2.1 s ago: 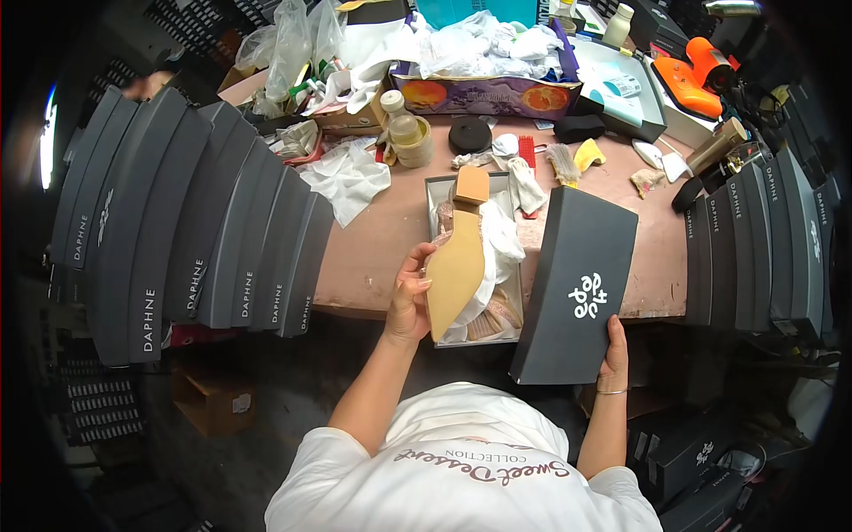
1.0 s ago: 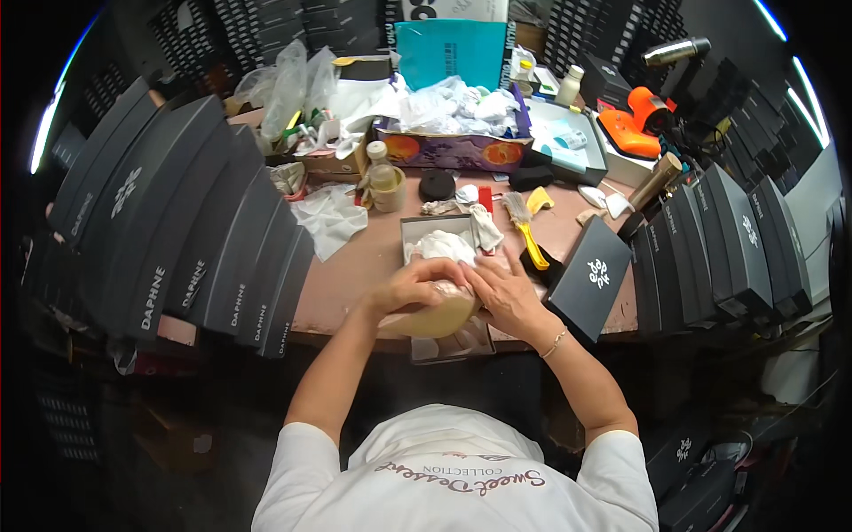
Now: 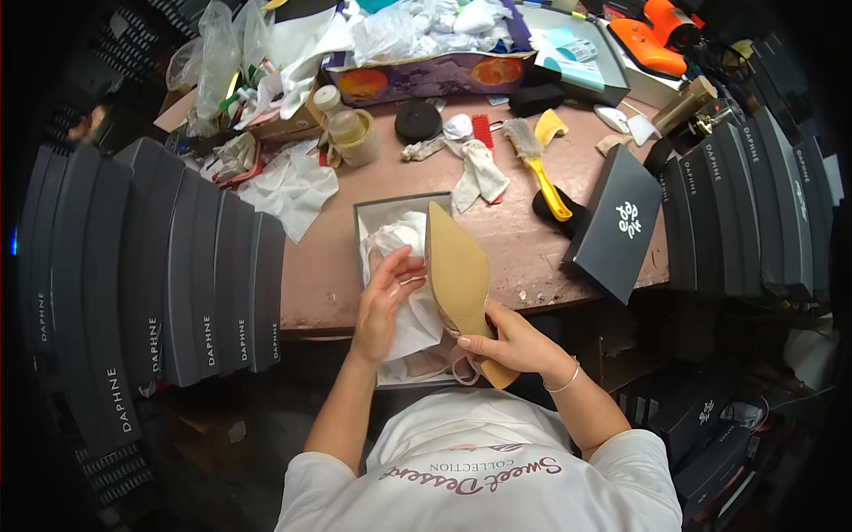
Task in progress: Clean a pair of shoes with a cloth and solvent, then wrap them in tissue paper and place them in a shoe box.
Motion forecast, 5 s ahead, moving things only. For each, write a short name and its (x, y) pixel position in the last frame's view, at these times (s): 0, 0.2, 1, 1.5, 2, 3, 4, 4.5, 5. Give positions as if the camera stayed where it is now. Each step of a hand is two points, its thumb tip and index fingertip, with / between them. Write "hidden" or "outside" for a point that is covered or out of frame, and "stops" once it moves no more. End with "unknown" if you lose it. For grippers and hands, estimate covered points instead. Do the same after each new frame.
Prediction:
pink heeled shoe with tan sole: (462, 290) (442, 313) (440, 329) (427, 312) (403, 331) (410, 319) (414, 316) stops
small stained off-white cloth: (423, 149) (423, 149) (423, 149) (423, 149) (423, 149) (403, 123) (337, 98) (455, 129) (425, 99)
clear plastic solvent bottle with white cap: (341, 121) (341, 121) (341, 121) (341, 121) (341, 121) (341, 121) (344, 121) (425, 88) (376, 95)
left hand: (404, 284)/(419, 255) (396, 289)/(421, 264) (397, 298)/(427, 280) (393, 254)/(420, 245) (367, 280)/(399, 271) (370, 277)/(400, 259) (380, 276)/(406, 259) (381, 273)/(407, 261) (380, 273)/(392, 256)
right hand: (462, 342)/(463, 317) (448, 359)/(443, 337) (449, 364)/(430, 359) (461, 330)/(458, 328) (473, 216)/(478, 201) (416, 86)/(410, 89) (349, 111)/(336, 87) (474, 99)/(459, 98) (431, 65)/(441, 55)

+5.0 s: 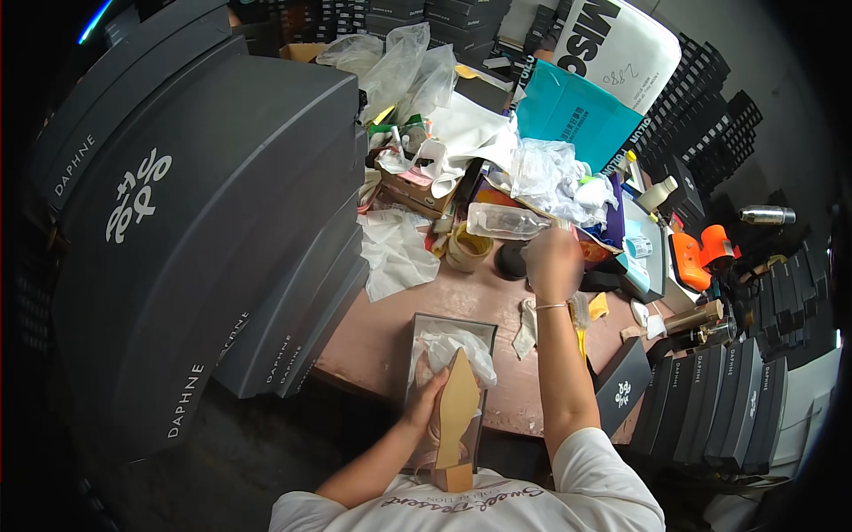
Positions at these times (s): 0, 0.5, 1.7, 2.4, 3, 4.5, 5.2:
pink heeled shoe with tan sole: (458, 414) (459, 415) (445, 473) (438, 459) (432, 474) (434, 474) (440, 473)
small stained off-white cloth: (539, 250) (490, 208) (476, 424) (433, 480) hidden (456, 459) (468, 416)
clear plastic solvent bottle with white cap: (505, 222) (476, 237) (494, 250) stops
left hand: (445, 371)/(449, 357) (448, 373)/(468, 363) (437, 421)/(459, 406) (415, 427)/(443, 407) (420, 426)/(446, 408) (420, 427)/(448, 411) (423, 428)/(452, 414)
right hand: (557, 227)/(564, 219) (490, 207)/(490, 196) (472, 446)/(479, 436) (438, 498)/(446, 494) (444, 473)/(451, 468) (457, 471)/(463, 465) (462, 445)/(468, 437)

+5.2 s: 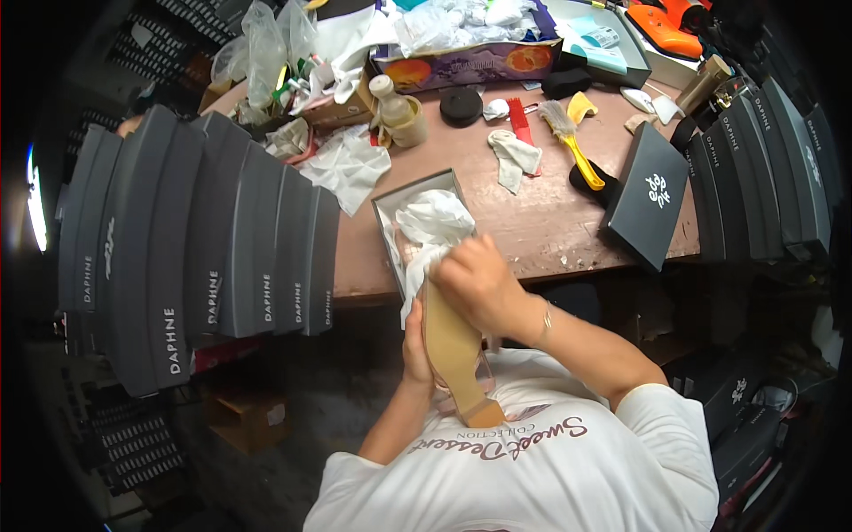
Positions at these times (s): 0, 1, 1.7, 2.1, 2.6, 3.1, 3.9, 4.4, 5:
small stained off-white cloth: (434, 269) (488, 325) (463, 334) (455, 338) (438, 295) (428, 289) (436, 342) (433, 311) (433, 283)
right hand: (451, 304)/(447, 292) (496, 329)/(495, 320) (468, 343)/(465, 334) (460, 342)/(453, 329) (451, 327)/(449, 313) (444, 331)/(446, 322) (452, 340)/(449, 334) (445, 325)/(444, 315) (445, 312)/(442, 298)

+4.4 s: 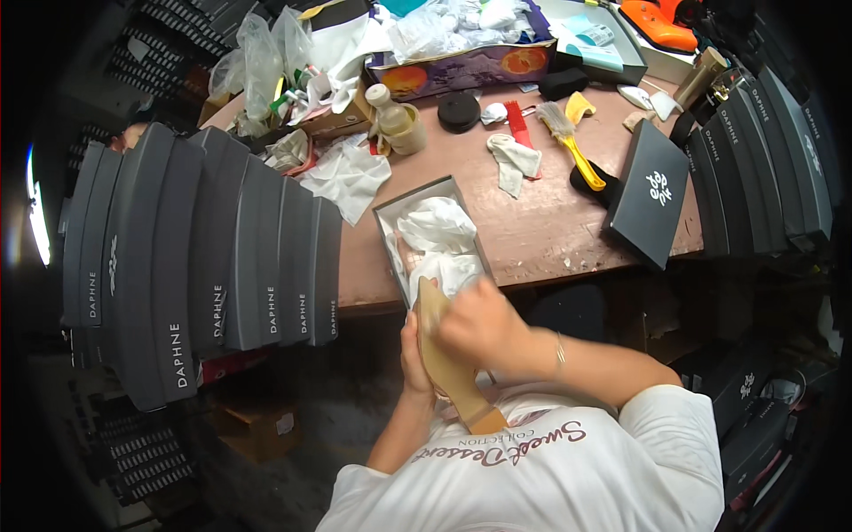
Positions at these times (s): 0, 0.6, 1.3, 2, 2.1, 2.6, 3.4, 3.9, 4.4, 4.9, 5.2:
pink heeled shoe with tan sole: (447, 359) (452, 359) (455, 359) (442, 351) (442, 352) (437, 356) (445, 361) (449, 373) (434, 302) (444, 301) (444, 300)
small stained off-white cloth: (438, 319) (438, 291) (492, 288) (527, 347) (521, 357) (471, 355) (451, 348) (429, 335) (546, 212) (530, 228) (528, 226)
left hand: (407, 312)/(439, 287) (406, 317)/(447, 291) (400, 318)/(435, 284) (390, 309)/(420, 280) (390, 310)/(421, 279) (385, 319)/(418, 285) (398, 321)/(431, 290) (400, 322)/(430, 293) (375, 252)/(409, 220) (387, 243)/(427, 217) (386, 245)/(425, 219)
right hand: (450, 332)/(448, 322) (450, 320)/(447, 306) (445, 242)/(445, 247) (498, 319)/(496, 326) (493, 333)/(491, 339) (460, 361)/(455, 351) (447, 356)/(441, 347) (437, 350)/(432, 342) (529, 199)/(534, 196) (519, 213)/(522, 208) (525, 213)/(525, 204)

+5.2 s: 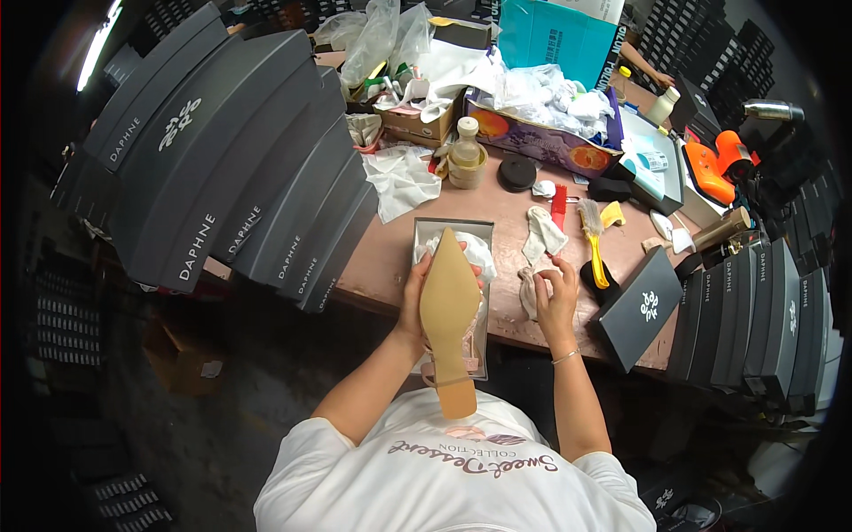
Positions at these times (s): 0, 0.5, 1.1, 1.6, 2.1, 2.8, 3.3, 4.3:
pink heeled shoe with tan sole: (450, 319) (500, 318) (522, 325) (523, 323) (525, 317) (506, 315) (494, 342) (544, 321)
pink heeled shoe with tan sole: (429, 274) (429, 274) (429, 274) (429, 274) (447, 337) (446, 295) (447, 306) (435, 332)
white shoe-wrapping tissue paper: (477, 259) (477, 259) (489, 276) (464, 275) (462, 271) (461, 255) stops
left hand: (425, 252)/(463, 247) (441, 272)/(449, 252) (453, 332)/(452, 317) (426, 335)/(444, 310) (423, 317)/(434, 309) (439, 262)/(448, 264) (437, 268)/(442, 278) (463, 299)/(455, 303)
right hand: (536, 280)/(539, 272) (499, 356)/(490, 349) (518, 358)/(509, 350) (521, 353)/(510, 343) (523, 345)/(514, 337) (504, 348)/(495, 338) (497, 379)/(484, 367) (542, 362)/(525, 341)

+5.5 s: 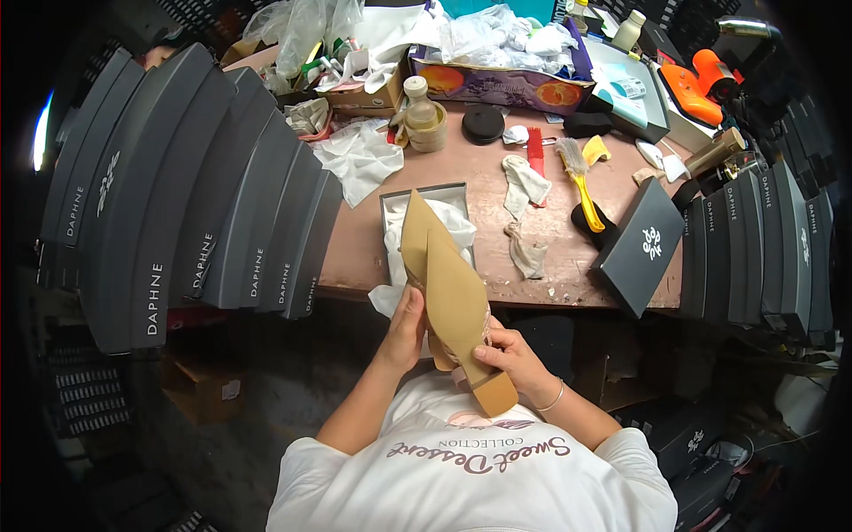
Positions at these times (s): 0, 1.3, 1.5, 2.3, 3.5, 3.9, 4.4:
pink heeled shoe with tan sole: (461, 317) (478, 295) (481, 303) (477, 298) (411, 239) (412, 224) (412, 224)
pink heeled shoe with tan sole: (418, 259) (411, 302) (419, 307) (423, 299) (380, 309) (430, 337) (420, 320)
left hand: (416, 290)/(435, 267) (418, 323)/(418, 296) (425, 330)/(421, 298) (425, 323)/(421, 286) (385, 327)/(389, 295) (402, 273)/(434, 257) (396, 264)/(432, 252)
right hand: (474, 353)/(461, 345) (480, 317)/(476, 286) (482, 316)/(475, 294) (480, 309)/(474, 296) (427, 278)/(438, 237) (445, 313)/(434, 273) (591, 190)/(593, 172)

